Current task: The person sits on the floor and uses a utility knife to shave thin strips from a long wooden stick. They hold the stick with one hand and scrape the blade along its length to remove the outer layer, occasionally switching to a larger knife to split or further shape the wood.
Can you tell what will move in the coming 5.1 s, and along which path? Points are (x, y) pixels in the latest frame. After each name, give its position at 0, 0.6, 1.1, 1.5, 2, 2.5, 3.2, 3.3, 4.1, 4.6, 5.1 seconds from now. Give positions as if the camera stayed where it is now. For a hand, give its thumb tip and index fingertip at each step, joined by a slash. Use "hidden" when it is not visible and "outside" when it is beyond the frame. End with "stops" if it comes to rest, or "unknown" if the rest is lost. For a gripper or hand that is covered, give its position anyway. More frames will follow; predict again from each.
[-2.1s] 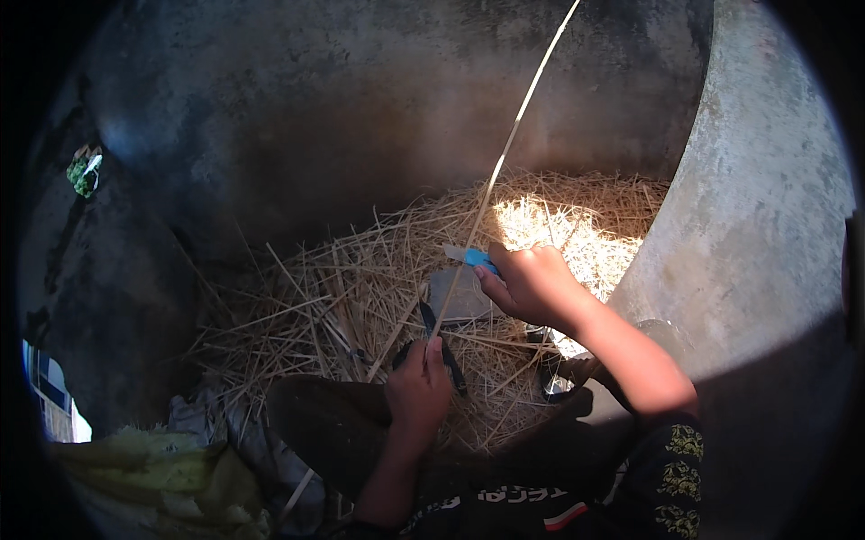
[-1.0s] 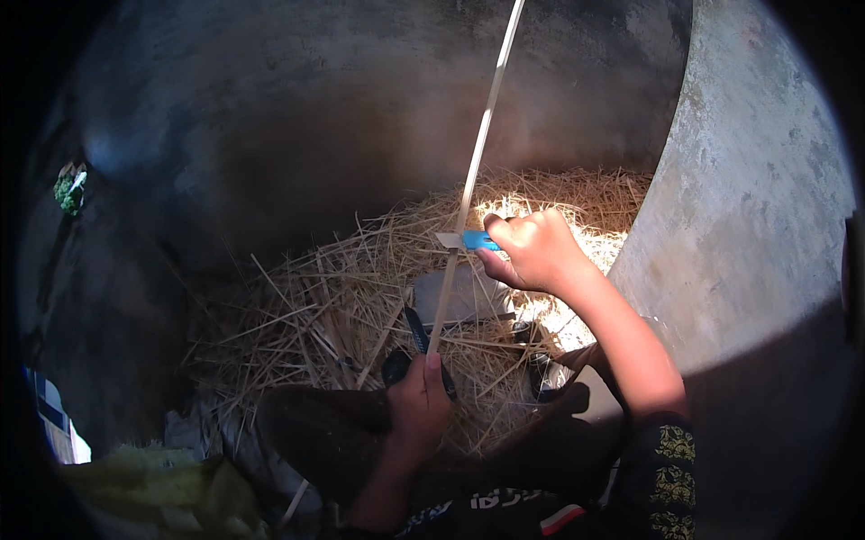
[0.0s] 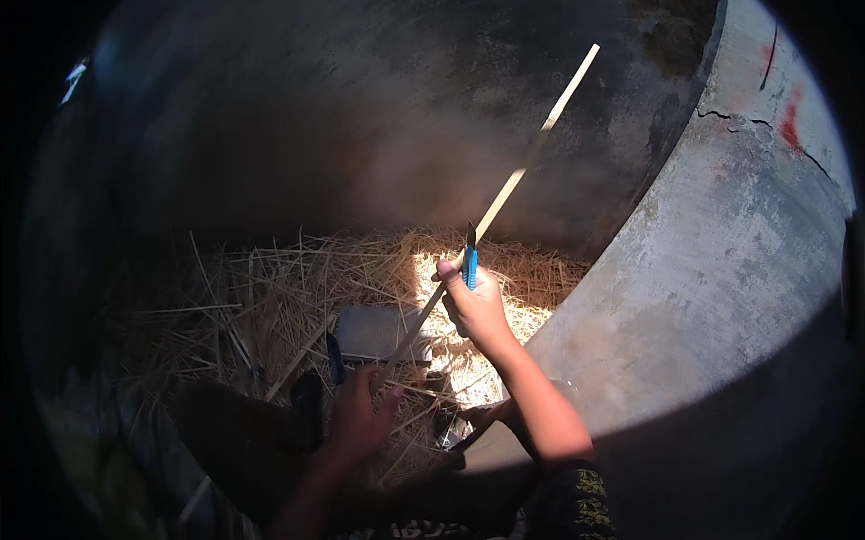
long thin wooden stick: (476, 236) (473, 227) (440, 204) (435, 223) (440, 230) (479, 240) (450, 213) (442, 209) (477, 242) (493, 217) (453, 195)
blue utility knife: (470, 265) (447, 305) (409, 320) (425, 281) (441, 261) (505, 222) (429, 302) (425, 295) (508, 212) (481, 265) (442, 292)
left hand: (394, 388)/(379, 373) (387, 388)/(398, 388) (378, 378)/(381, 383) (383, 372)/(381, 378) (389, 369)/(387, 375) (404, 382)/(401, 390) (386, 366)/(390, 387) (382, 365)/(387, 385) (413, 386)/(413, 393) (405, 379)/(407, 405) (387, 370)/(391, 394)
right hand: (444, 263)/(438, 282) (429, 307)/(445, 300) (406, 313)/(421, 317) (438, 280)/(441, 287) (451, 268)/(459, 274) (508, 231)/(510, 240) (441, 294)/(451, 302) (437, 284)/(445, 293) (502, 225)/(509, 230) (481, 266)/(492, 267) (432, 274)/(442, 286)

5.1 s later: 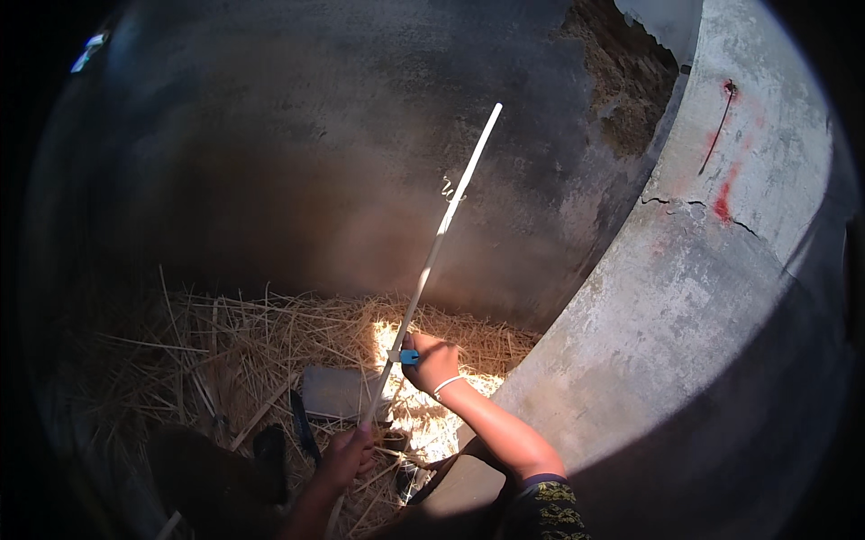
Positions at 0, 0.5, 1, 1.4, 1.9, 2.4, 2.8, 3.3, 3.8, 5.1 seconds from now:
long thin wooden stick: (426, 271) (401, 296) (434, 316) (469, 326) (459, 329) (291, 357) (261, 387) (272, 428) (230, 352) (281, 279)
blue utility knife: (408, 356) (392, 359) (457, 293) (509, 267) (500, 291) (398, 387) (349, 478) (372, 473) stops
large black knife: (304, 429) (304, 429) (304, 429) (304, 429) (304, 429) (304, 429) (304, 429) (313, 431) (317, 452) (358, 384)
left hand: (362, 424)/(365, 446) (360, 417)/(359, 442) (383, 430)/(380, 456) (401, 446)/(395, 468) (393, 443)/(392, 465) (291, 392)/(292, 372) (256, 402)/(263, 371) (253, 425)/(269, 438) (239, 334)/(286, 361) (267, 255)/(286, 282)
right hand: (403, 340)/(410, 351) (399, 332)/(409, 344) (458, 289)/(462, 298) (503, 273)/(507, 280) (480, 288)/(481, 304) (389, 393)/(402, 399) (355, 487)/(357, 479) (313, 466)/(322, 468) (314, 473)/(324, 472) (347, 421)/(353, 440)

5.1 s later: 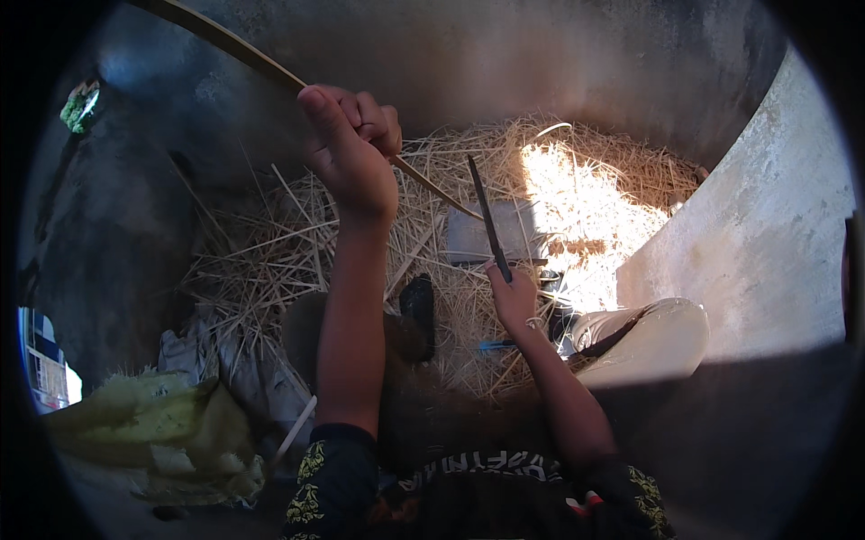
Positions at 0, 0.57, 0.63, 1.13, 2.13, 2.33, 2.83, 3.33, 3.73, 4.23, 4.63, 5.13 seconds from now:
long thin wooden stick: (338, 115) (360, 116) (354, 124) (344, 139) (331, 138) (332, 148) (337, 152) (327, 160) (320, 161) (317, 163) (326, 168) (334, 171)
large black knife: (488, 223) (516, 248) (516, 234) (505, 226) (525, 236) (527, 186) (541, 181) (539, 183) (524, 209) (529, 217) (515, 223) (517, 265)
left hand: (298, 96)/(353, 116) (300, 93)/(363, 131) (283, 94)/(350, 131) (255, 110)/(322, 140) (236, 121)/(319, 145) (224, 132)/(311, 154) (214, 144)/(310, 154) (206, 162)/(297, 161) (208, 160)/(299, 162) (202, 165)/(292, 169) (189, 171)/(283, 171) (189, 162)/(294, 172)
right hand: (492, 265)/(500, 286) (503, 278)/(509, 293) (504, 269)/(508, 287) (490, 261)/(496, 279) (507, 263)/(513, 288) (505, 245)/(506, 270) (512, 242)/(511, 263) (512, 242)/(508, 258) (507, 248)/(506, 276) (510, 253)/(507, 281) (489, 268)/(489, 290) (484, 278)/(487, 302)

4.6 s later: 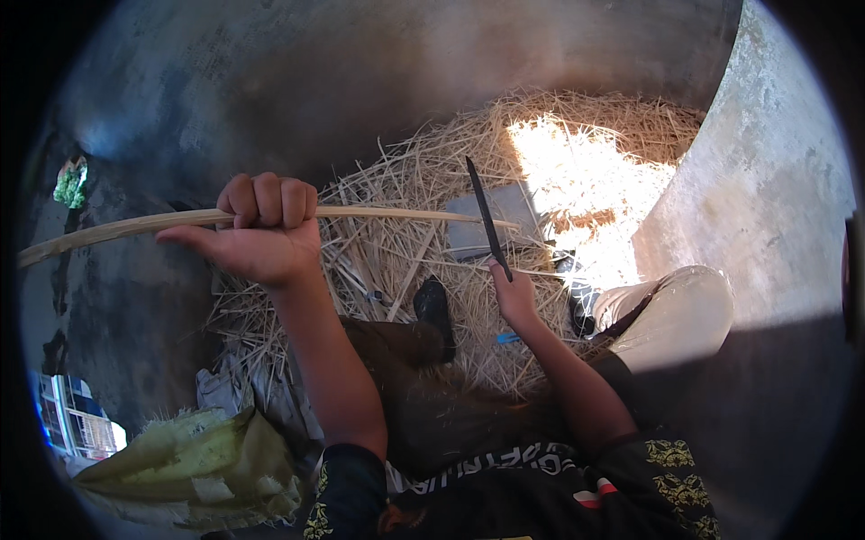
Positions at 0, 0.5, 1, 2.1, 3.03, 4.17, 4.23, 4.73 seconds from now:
long thin wooden stick: (277, 212) (280, 215) (284, 218) hidden (259, 217) (258, 219) (258, 218) (236, 220)
large black knife: (487, 220) (496, 263) (490, 237) (511, 261) (504, 182) (515, 182) (520, 189) (508, 248)
right hand: (490, 263)/(496, 286) (488, 274)/(497, 297) (492, 270)/(492, 296) (501, 286)/(511, 304) (493, 242)/(497, 257) (496, 249)/(500, 262) (495, 250)/(496, 264) (513, 287)/(527, 277)

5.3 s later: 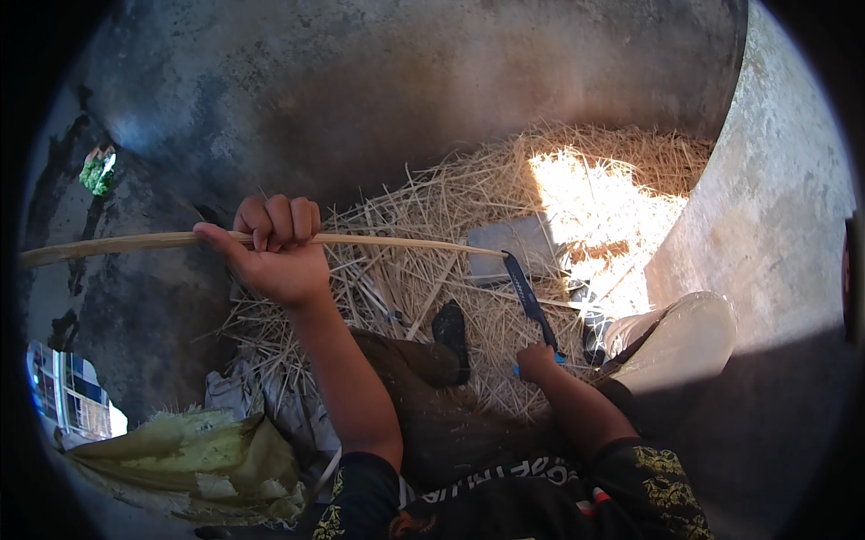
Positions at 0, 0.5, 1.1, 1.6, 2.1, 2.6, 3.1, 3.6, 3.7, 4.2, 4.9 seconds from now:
long thin wooden stick: (277, 238) (264, 254) (316, 245) (321, 280) (317, 265) (354, 242) (394, 224) (508, 245) (506, 248) (517, 236) (513, 169)
blue utility knife: (535, 364) (494, 295) (521, 265) (530, 257) (525, 257) (511, 270) (524, 264) (557, 260) (552, 263) (575, 258) (513, 210)
left hand: (192, 233)/(259, 246) (165, 273)/(238, 267) (271, 247)/(367, 256) (287, 292)/(393, 286) (273, 275)/(380, 276) (197, 263)/(277, 261) (218, 273)/(298, 254) (418, 311)/(476, 318) (452, 366)/(493, 388) (389, 400)/(347, 376) (418, 386)/(431, 406)
right hand: (524, 370)/(524, 360) (486, 292)/(491, 287) (477, 255)/(476, 246) (494, 251)/(491, 249) (490, 253)/(484, 244) (482, 278)/(487, 288) (496, 239)/(474, 252) (531, 229)/(511, 227) (524, 235)/(506, 235) (560, 218)/(543, 219) (522, 213)/(518, 230)

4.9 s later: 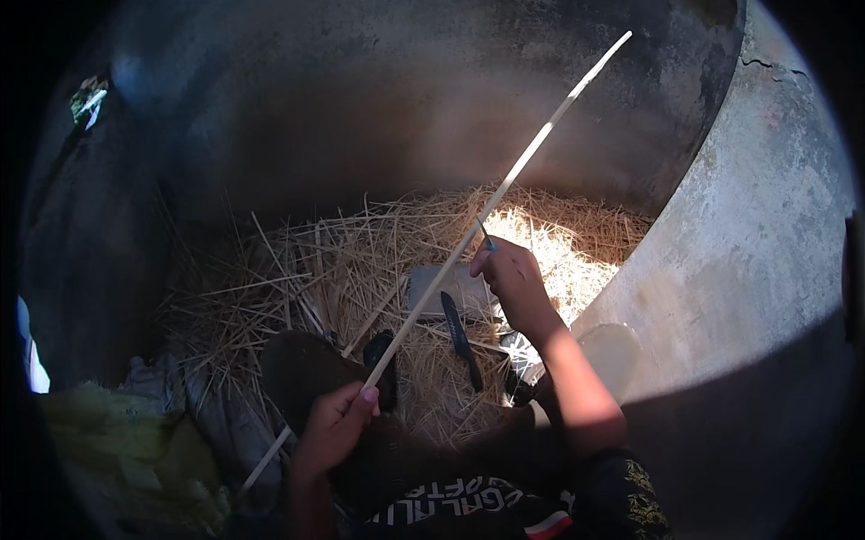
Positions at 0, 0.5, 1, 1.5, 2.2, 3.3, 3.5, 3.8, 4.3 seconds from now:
long thin wooden stick: (482, 216) (501, 176) (475, 190) (521, 207) (466, 230) (485, 247) (510, 243) (524, 256) (470, 255)
blue utility knife: (489, 246) (450, 322) (440, 306) (510, 268) (453, 330) (501, 239) (529, 219) (570, 200) (542, 201)
left hand: (368, 392)/(377, 413) (416, 344)/(420, 364) (413, 343)/(415, 350) (430, 357)/(431, 370) (422, 355)/(424, 388) (432, 381)/(430, 411) (439, 388)/(432, 419) (400, 419)/(388, 442) (304, 433)/(294, 453)
right hand: (485, 253)/(476, 268) (446, 319)/(455, 320) (438, 315)/(457, 308) (508, 273)/(511, 279) (453, 342)/(465, 320) (503, 243)/(519, 242) (528, 226)/(541, 223) (571, 204)/(577, 214) (541, 207)/(553, 218)

